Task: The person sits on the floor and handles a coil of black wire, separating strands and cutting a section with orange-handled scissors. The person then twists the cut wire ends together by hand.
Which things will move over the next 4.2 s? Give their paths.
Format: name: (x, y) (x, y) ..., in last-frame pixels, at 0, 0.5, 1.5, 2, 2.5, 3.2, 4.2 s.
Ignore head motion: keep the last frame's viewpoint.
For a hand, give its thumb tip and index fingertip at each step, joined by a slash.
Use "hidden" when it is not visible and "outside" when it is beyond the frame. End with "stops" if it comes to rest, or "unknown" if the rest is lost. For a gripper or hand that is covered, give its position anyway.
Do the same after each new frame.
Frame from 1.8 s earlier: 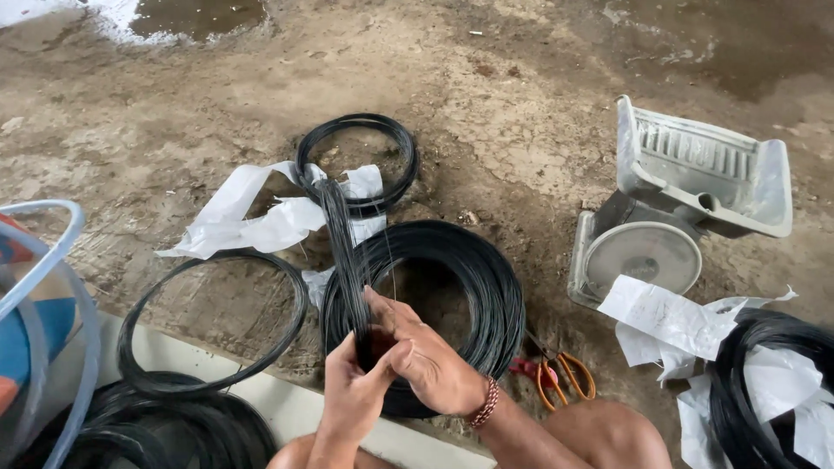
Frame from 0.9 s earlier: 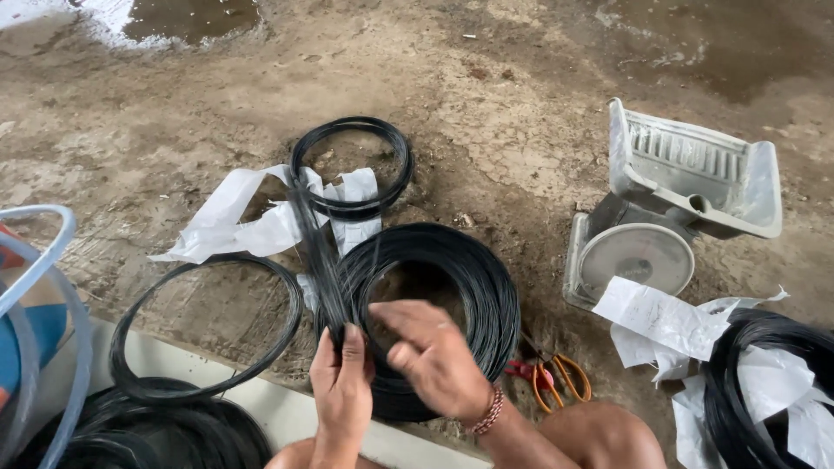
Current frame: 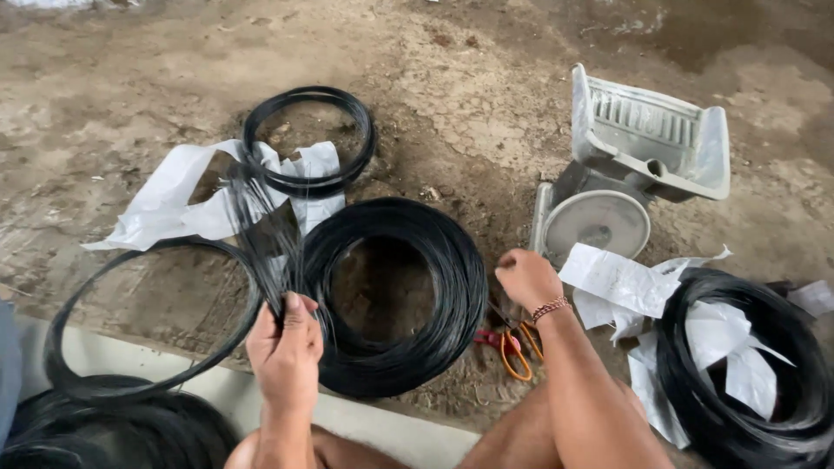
small coil of black wire: (270, 248) (274, 248) (193, 275) (213, 259) (222, 264) (235, 274) (275, 257)
orange-handled scissors: (513, 341) (501, 354) (341, 289) (326, 208) (341, 228) (400, 202) (507, 333)
left hand: (297, 301)/(314, 308) (306, 299)/(318, 311) (212, 345)/(228, 342) (220, 352)/(234, 352) (229, 348)/(242, 349) (236, 343)/(251, 355) (267, 443)/(283, 444)
right hand: (498, 275)/(500, 271) (510, 366)/(518, 361) (382, 272)/(340, 301) (379, 186)/(318, 234) (391, 204)/(333, 254) (402, 193)/(400, 216) (454, 214)/(497, 153)

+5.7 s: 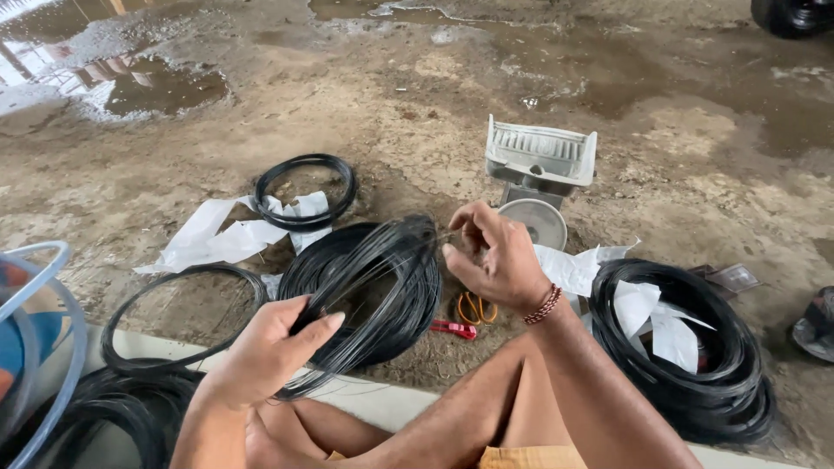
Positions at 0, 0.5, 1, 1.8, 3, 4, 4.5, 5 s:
small coil of black wire: (362, 297) (391, 326) (401, 332) (393, 326) (382, 320) (434, 300) (388, 306) (422, 302)
left hand: (336, 324)/(331, 340) (388, 326)/(387, 332) (360, 311)/(345, 324) (351, 296)/(340, 313) (371, 262)/(375, 278) (370, 261)/(378, 289) (378, 274)/(388, 270) (373, 281)/(377, 300)
right hand: (451, 248)/(456, 229) (417, 309)/(413, 276) (436, 302)/(430, 293) (436, 301)/(432, 299) (384, 262)/(393, 265) (366, 237)/(377, 253) (381, 227)/(385, 234) (417, 290)/(414, 297)

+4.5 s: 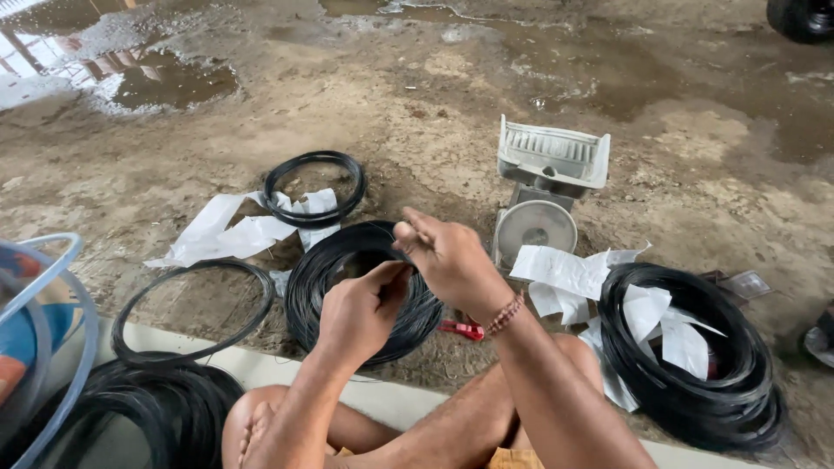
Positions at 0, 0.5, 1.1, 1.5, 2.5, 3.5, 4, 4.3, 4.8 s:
small coil of black wire: (404, 306) (438, 303) (422, 286) (425, 293) (428, 281) (427, 278) (413, 263) (428, 288) (416, 277)
left hand: (395, 274)/(405, 270) (390, 280)/(393, 299) (380, 269)/(393, 272) (366, 262)/(380, 277) (370, 258)/(384, 274) (383, 278)/(379, 279) (387, 286)/(375, 295) (388, 289)/(380, 300) (329, 274)/(316, 295)
right hand: (401, 226)/(403, 233) (434, 291)/(430, 298) (417, 247)/(417, 258) (396, 278)/(388, 291) (400, 263)/(399, 277) (398, 270)/(394, 280) (399, 279)/(393, 283) (392, 286)/(384, 279) (418, 280)/(408, 279)

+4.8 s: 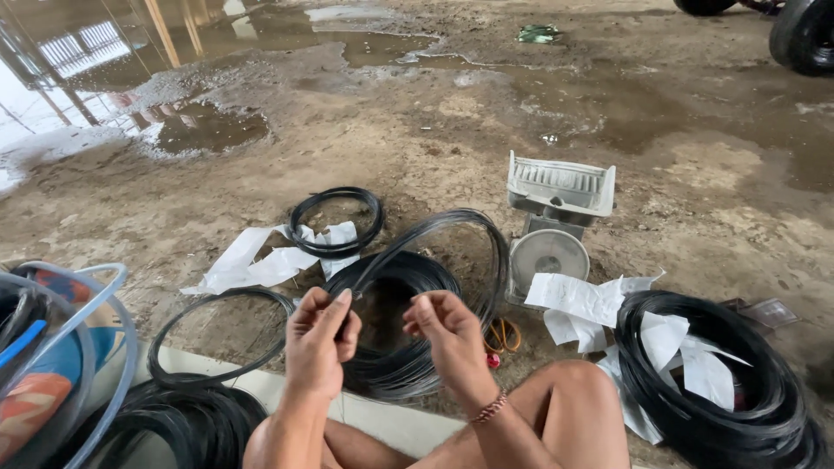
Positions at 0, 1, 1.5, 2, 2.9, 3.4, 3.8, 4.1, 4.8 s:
small coil of black wire: (424, 300) (368, 306) (363, 315) (399, 323) (405, 308) (386, 316) (381, 316) (380, 323) (393, 330)
left hand: (341, 298)/(328, 319) (237, 303)/(226, 301) (237, 299)/(226, 300) (341, 255)/(315, 235) (347, 269)/(356, 302) (332, 264)/(340, 302) (345, 259)/(347, 297) (373, 264)/(375, 297) (395, 271)/(393, 288)
right hand: (426, 303)/(416, 303) (507, 254)/(496, 245) (521, 254)/(511, 253) (462, 204)/(451, 231) (530, 206)/(514, 203) (568, 242)/(564, 241) (509, 278)/(507, 256) (413, 272)/(405, 243) (405, 267)/(409, 272)

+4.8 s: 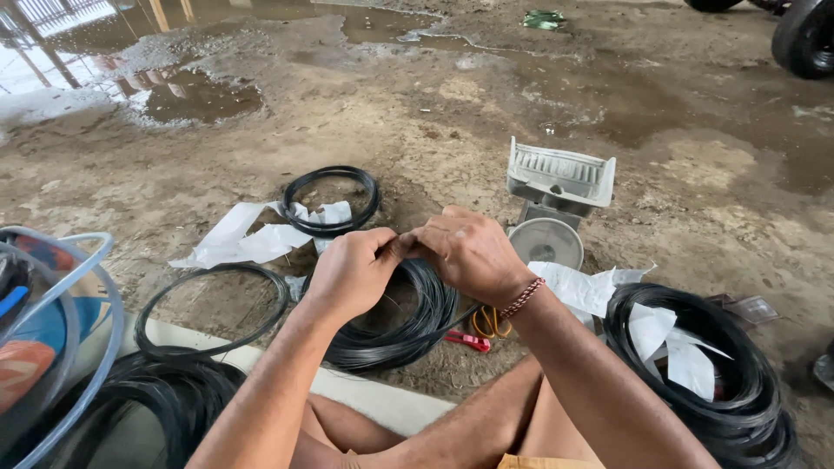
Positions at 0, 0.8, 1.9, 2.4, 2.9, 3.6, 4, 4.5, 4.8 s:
small coil of black wire: (397, 300) (398, 299) (398, 299) (438, 307) (415, 314) (441, 315) (430, 320) (416, 310) (418, 297)
left hand: (402, 243)/(398, 260) (399, 245)/(396, 271) (400, 271)/(409, 274) (408, 275)/(409, 293) (393, 278)/(403, 286) (418, 290)/(418, 304) (407, 285)/(419, 293) (391, 286)/(399, 295) (388, 285)/(390, 305)
right hand: (413, 238)/(417, 243) (422, 239)/(425, 246) (396, 228)/(391, 226) (417, 238)/(416, 242) (405, 290)/(413, 291) (425, 249)/(423, 253) (408, 277)/(399, 291) (413, 263)/(400, 271) (418, 301)/(418, 303)

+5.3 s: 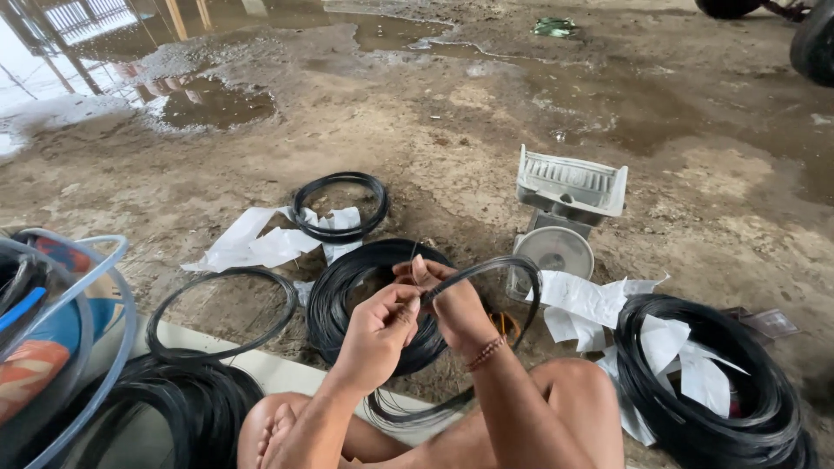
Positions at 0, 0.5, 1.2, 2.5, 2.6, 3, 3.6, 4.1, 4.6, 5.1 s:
small coil of black wire: (450, 336) (421, 318) (446, 331) (433, 317) (426, 313) (426, 302) (421, 310) (430, 305) (431, 323) (423, 292)
left hand: (417, 309)/(425, 307) (400, 299)/(408, 302) (408, 311)/(415, 312) (401, 314)/(413, 308) (395, 315)/(406, 302) (383, 302)/(390, 313) (384, 306)/(395, 297) (388, 302)/(392, 306) (388, 306)/(396, 299) (382, 313)/(389, 297)
right hand: (421, 269)/(415, 281) (412, 281)/(411, 281) (422, 275)/(417, 298) (435, 276)/(423, 289) (444, 288)/(440, 291) (409, 309)/(409, 313) (436, 282)/(434, 288) (411, 302)/(416, 294) (422, 290)/(414, 283) (398, 296)/(392, 284)

